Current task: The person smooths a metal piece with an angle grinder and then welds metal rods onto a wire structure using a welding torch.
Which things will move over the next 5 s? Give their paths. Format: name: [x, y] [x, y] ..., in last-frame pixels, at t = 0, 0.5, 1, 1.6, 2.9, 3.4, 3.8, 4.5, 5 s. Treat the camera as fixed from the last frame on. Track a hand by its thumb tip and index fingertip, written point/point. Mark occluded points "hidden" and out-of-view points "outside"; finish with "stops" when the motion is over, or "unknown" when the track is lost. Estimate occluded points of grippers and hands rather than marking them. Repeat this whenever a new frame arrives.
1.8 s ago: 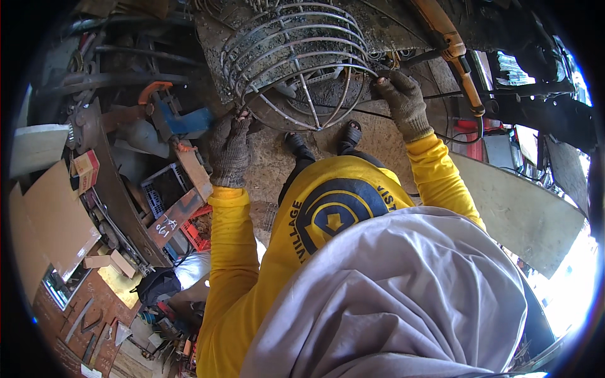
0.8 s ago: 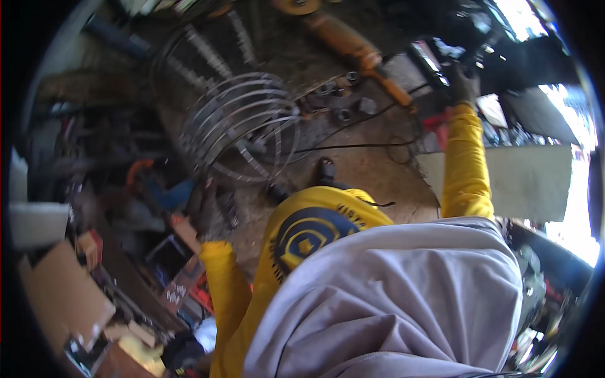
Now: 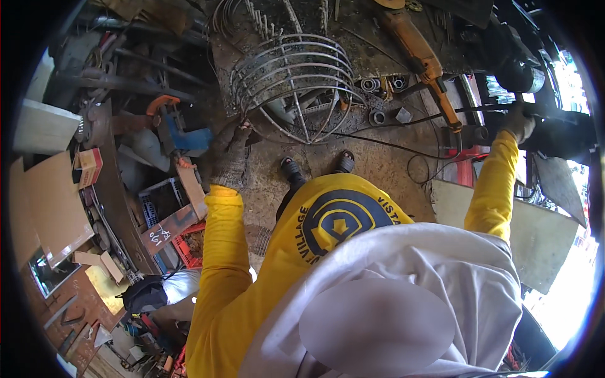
welding torch (electrode holder with rod): [537, 110] [558, 139] [478, 77] [465, 72] [459, 71] [460, 71] [458, 71] [466, 71] [469, 81]
left hand: [246, 129]/[245, 118] [247, 127]/[248, 118] [248, 128]/[247, 117] [247, 130]/[244, 117] [246, 129]/[245, 117] [246, 129]/[244, 117] [246, 129]/[245, 117] [243, 130]/[243, 122] [231, 151]/[230, 140]
right hand: [521, 100]/[521, 109] [529, 157]/[532, 138] [469, 124]/[478, 95] [458, 121]/[467, 92] [454, 120]/[465, 89] [454, 120]/[464, 90] [453, 118]/[462, 93] [458, 121]/[457, 113] [464, 134]/[465, 116]

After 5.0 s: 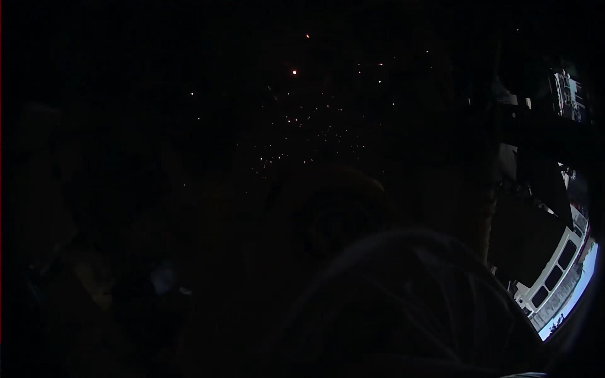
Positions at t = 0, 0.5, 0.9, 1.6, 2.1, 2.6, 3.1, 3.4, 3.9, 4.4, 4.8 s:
welding torch (electrode holder with rod): [474, 69] [477, 79] [473, 76] [471, 75] [470, 75] [476, 78] [470, 77] [470, 77] [464, 77] [474, 81] [504, 98]
left hand: [218, 120]/[218, 108] [221, 123]/[224, 111] [234, 115]/[231, 101] [235, 117]/[231, 100] [235, 120]/[232, 106] [237, 122]/[234, 110] [237, 117]/[232, 101] [234, 118]/[231, 104] [239, 116]/[234, 101] stops
right hand: [464, 119]/[466, 102] [466, 122]/[474, 93] [463, 119]/[470, 93] [461, 121]/[469, 92] [458, 119]/[466, 94] [463, 119]/[470, 92] [458, 121]/[465, 96] [458, 122]/[464, 99] [457, 122]/[463, 97] [458, 128]/[471, 99] [467, 131]/[484, 102]

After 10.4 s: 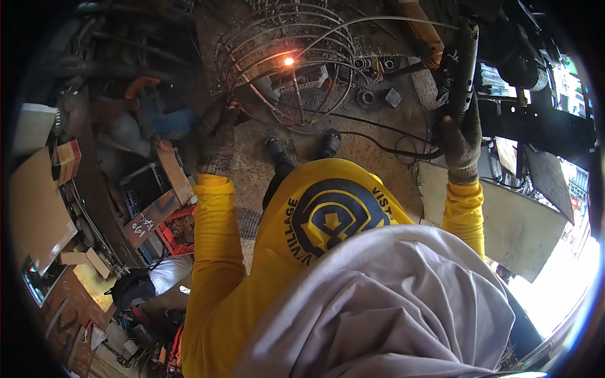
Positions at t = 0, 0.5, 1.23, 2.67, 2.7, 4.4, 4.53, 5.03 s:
welding torch (electrode holder with rod): [463, 73] [462, 69] [466, 71] [473, 74] [473, 74] [494, 91] [505, 93] [553, 136]
left hand: [233, 110]/[229, 96] [227, 121]/[229, 108] [230, 114]/[233, 107] [232, 111]/[231, 99] [232, 111]/[231, 99] [236, 110]/[234, 99] [226, 109]/[231, 100] [234, 108]/[233, 94]
right hand: [446, 118]/[460, 88] [446, 118]/[460, 84] [449, 116]/[463, 84] [451, 114]/[464, 86] [450, 114]/[463, 86] [467, 117]/[476, 101] [479, 117]/[485, 101] [537, 130]/[538, 125]

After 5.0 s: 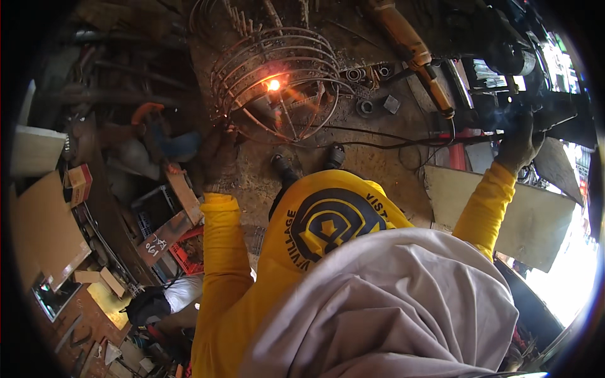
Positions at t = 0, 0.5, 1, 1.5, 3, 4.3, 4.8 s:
welding torch (electrode holder with rod): [546, 117] [543, 102] [530, 82] [525, 82] [512, 85] stops
left hand: [231, 132]/[229, 118] [224, 134]/[221, 124] [228, 135]/[225, 125] [228, 132]/[224, 123] [220, 128]/[237, 114] [212, 130]/[237, 116] [212, 129]/[236, 117]
right hand: [530, 114]/[531, 109] [531, 94]/[540, 101] [510, 71]/[519, 74] [508, 74]/[517, 82] [366, 94]/[346, 98] [348, 88]/[329, 86] [346, 90]/[327, 86]

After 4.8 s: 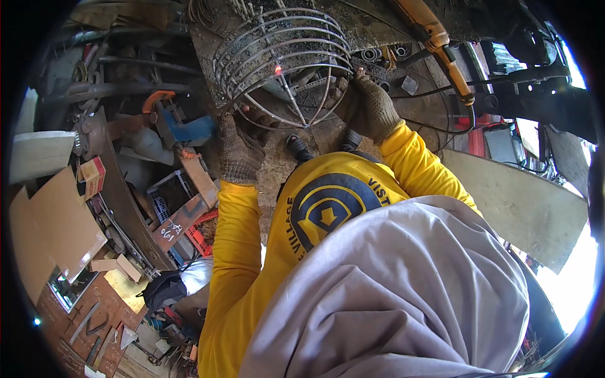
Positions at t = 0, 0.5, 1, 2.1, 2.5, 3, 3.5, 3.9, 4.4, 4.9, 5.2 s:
domed wire cage structure: [282, 66] [288, 66] [290, 64] [290, 64] [290, 64] [292, 64] [289, 64] [290, 66] [288, 66] [294, 62] [295, 64]
short metal rod: hidden hidden hidden [329, 72] [328, 94] [310, 85] [307, 87] [307, 89] stops
left hand: [220, 117]/[244, 104] [216, 126]/[244, 110] [293, 196]/[291, 195] [376, 134]/[353, 99] [350, 158]/[326, 128] [311, 158]/[301, 115] [312, 156]/[296, 122] [311, 162]/[299, 124] [312, 165]/[296, 126] [309, 165]/[294, 129] [308, 162]/[295, 128]
right hand: [359, 72]/[338, 69] [356, 69]/[330, 75] [383, 36]/[383, 29] [369, 117]/[360, 72] [372, 74]/[359, 83] [348, 76]/[330, 82] [350, 79]/[331, 86] [349, 80]/[329, 93] [347, 85]/[339, 76] [343, 83]/[342, 66] [345, 81]/[342, 65]

